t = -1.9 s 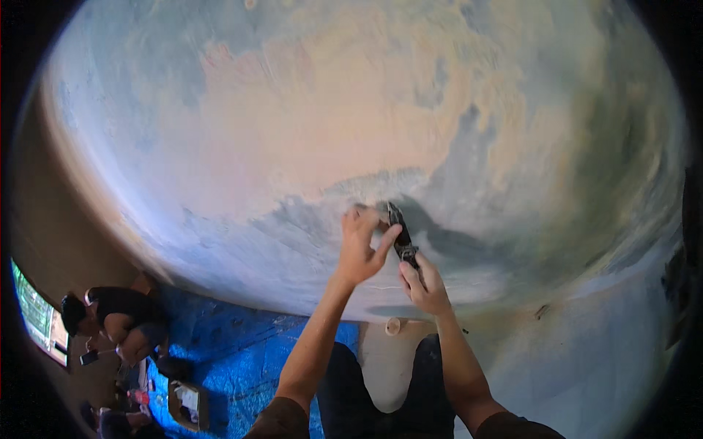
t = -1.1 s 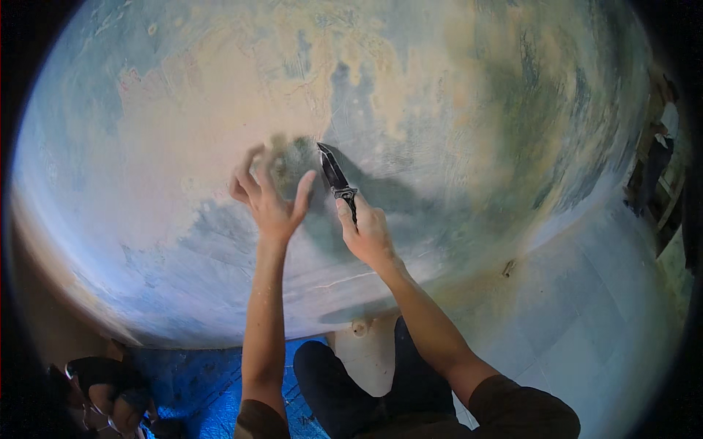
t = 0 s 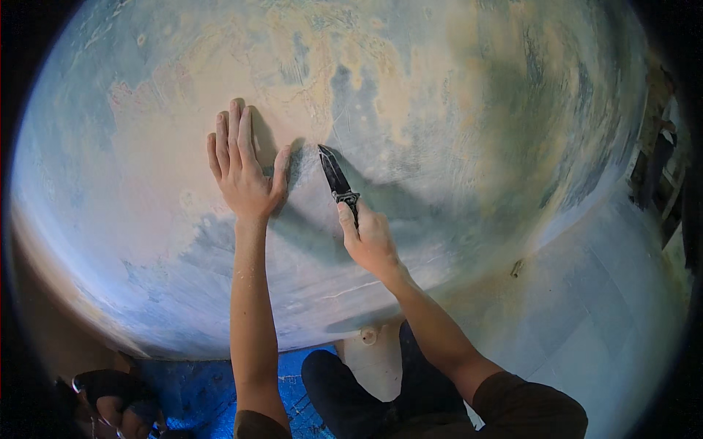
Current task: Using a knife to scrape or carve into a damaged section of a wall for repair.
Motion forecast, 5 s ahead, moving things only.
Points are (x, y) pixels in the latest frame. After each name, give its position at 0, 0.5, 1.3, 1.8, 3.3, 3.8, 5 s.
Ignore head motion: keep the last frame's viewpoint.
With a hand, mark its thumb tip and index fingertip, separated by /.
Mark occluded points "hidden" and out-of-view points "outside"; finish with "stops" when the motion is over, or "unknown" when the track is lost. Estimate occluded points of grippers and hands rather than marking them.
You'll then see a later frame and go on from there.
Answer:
black folding knife: (342, 190) (359, 177) (355, 175) (354, 172) (350, 173) stops
left hand: (286, 144)/(247, 108) (325, 178)/(260, 110) (326, 170)/(252, 110) (325, 164)/(250, 107) (324, 164)/(241, 116) (334, 178)/(243, 154) unknown
right hand: (341, 208)/(349, 211) (357, 191)/(382, 197) (354, 190)/(382, 193) (356, 188)/(384, 193) (349, 188)/(372, 193) (346, 190)/(368, 196) (344, 192)/(368, 203)

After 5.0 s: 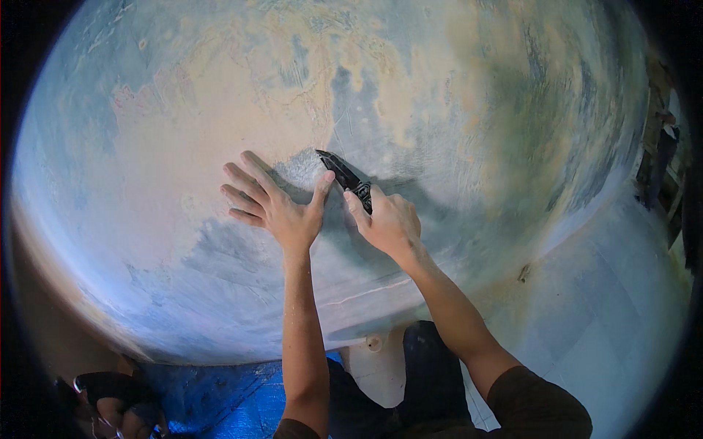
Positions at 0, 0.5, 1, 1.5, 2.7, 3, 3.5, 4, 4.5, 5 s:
black folding knife: (350, 181) (353, 184) (365, 197) (397, 236) (411, 195) (420, 193) (422, 195) (425, 194) (394, 203) (381, 166)
right hand: (349, 197)/(373, 208) (350, 198)/(373, 213) (363, 210)/(380, 220) (410, 240)/(410, 281) (411, 203)/(416, 225) (418, 198)/(424, 223) (421, 201)/(423, 222) (423, 202)/(427, 225) (393, 214)/(407, 208) (384, 171)/(386, 185)

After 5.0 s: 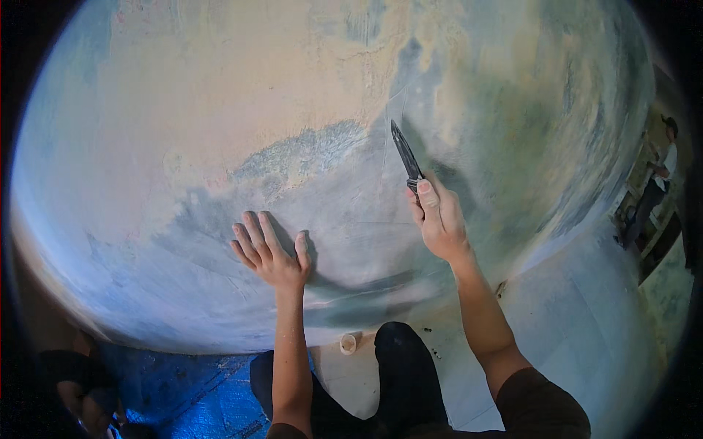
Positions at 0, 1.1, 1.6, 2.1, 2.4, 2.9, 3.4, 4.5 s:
black folding knife: (413, 172) (360, 197) (360, 190) (365, 195) (366, 206) (369, 175) (374, 166) (375, 160)
left hand: (299, 231)/(258, 214) (297, 231)/(259, 214) (298, 231)/(259, 214) (297, 230)/(258, 213) (294, 230)/(257, 214) (298, 230)/(258, 213) (351, 199)/(326, 155) unknown
right hand: (420, 180)/(411, 194) (368, 186)/(357, 225) (371, 180)/(361, 220) (373, 182)/(365, 223) (373, 197)/(366, 231) (372, 193)/(393, 175) (374, 188)/(399, 171) (374, 180)/(396, 168)

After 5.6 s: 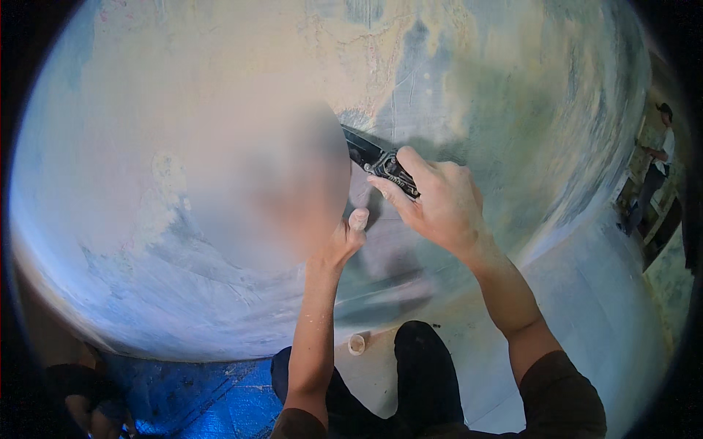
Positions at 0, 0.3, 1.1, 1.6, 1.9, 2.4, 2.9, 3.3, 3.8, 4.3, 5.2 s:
black folding knife: (376, 160) (370, 168) (363, 170) (367, 177) stops
left hand: (365, 199)/(334, 146) (355, 202)/(333, 150) (341, 200)/(329, 146) (341, 214)/(334, 154) (336, 205)/(334, 149) (341, 222)/(338, 156) unknown
right hand: (378, 184)/(403, 171) (370, 191)/(399, 186) (353, 194)/(383, 193) (362, 202)/(390, 202) (361, 196)/(388, 200) (364, 202)/(391, 204) (362, 200)/(387, 205) (363, 203)/(388, 203) stops

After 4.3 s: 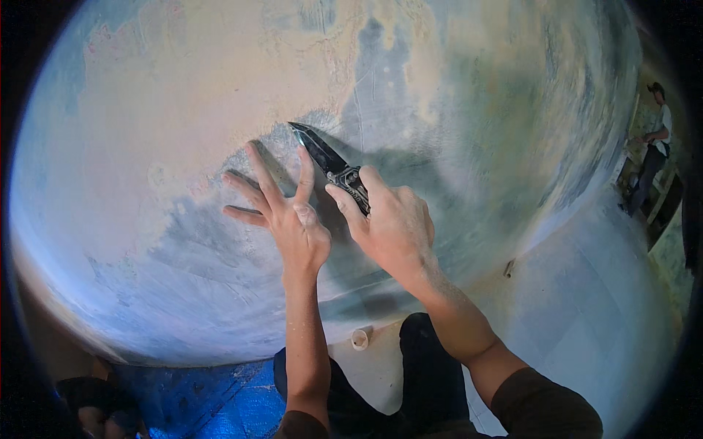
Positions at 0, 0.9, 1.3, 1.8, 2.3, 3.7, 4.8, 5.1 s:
black folding knife: (339, 171) (341, 173) (340, 169) (342, 171) (343, 167) (341, 169) (389, 236) (404, 299)
right hand: (336, 193)/(364, 193) (337, 192)/(366, 192) (336, 191)/(364, 191) (342, 194)/(368, 194) (340, 186)/(366, 187) (338, 188)/(366, 192) (383, 252)/(393, 261) (405, 311)/(407, 316)

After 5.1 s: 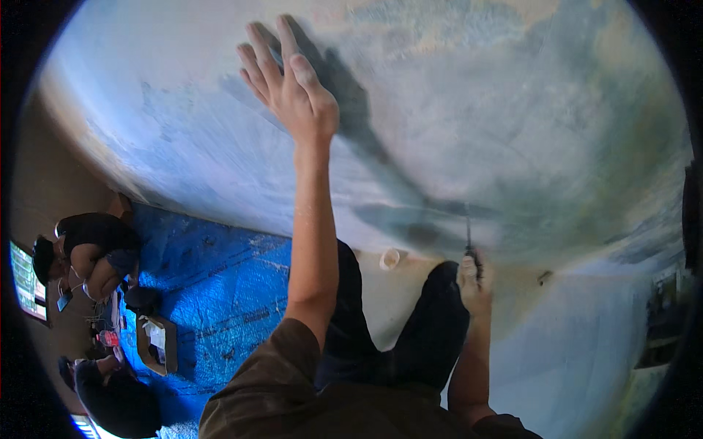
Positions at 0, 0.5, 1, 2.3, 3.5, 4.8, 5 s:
black folding knife: (470, 246) (469, 265) (466, 265) (471, 264) (472, 264) (477, 267) (477, 271)
left hand: (299, 59)/(288, 19) (362, 59)/(348, 17) (367, 65)/(357, 28) (382, 67)/(361, 26) (387, 60)/(365, 19) unknown
right hand: (466, 258)/(462, 264) (466, 273)/(458, 282) (462, 274)/(456, 280) (470, 270)/(463, 282) (469, 270)/(461, 284) (469, 263)/(464, 273) (467, 265)/(463, 276)

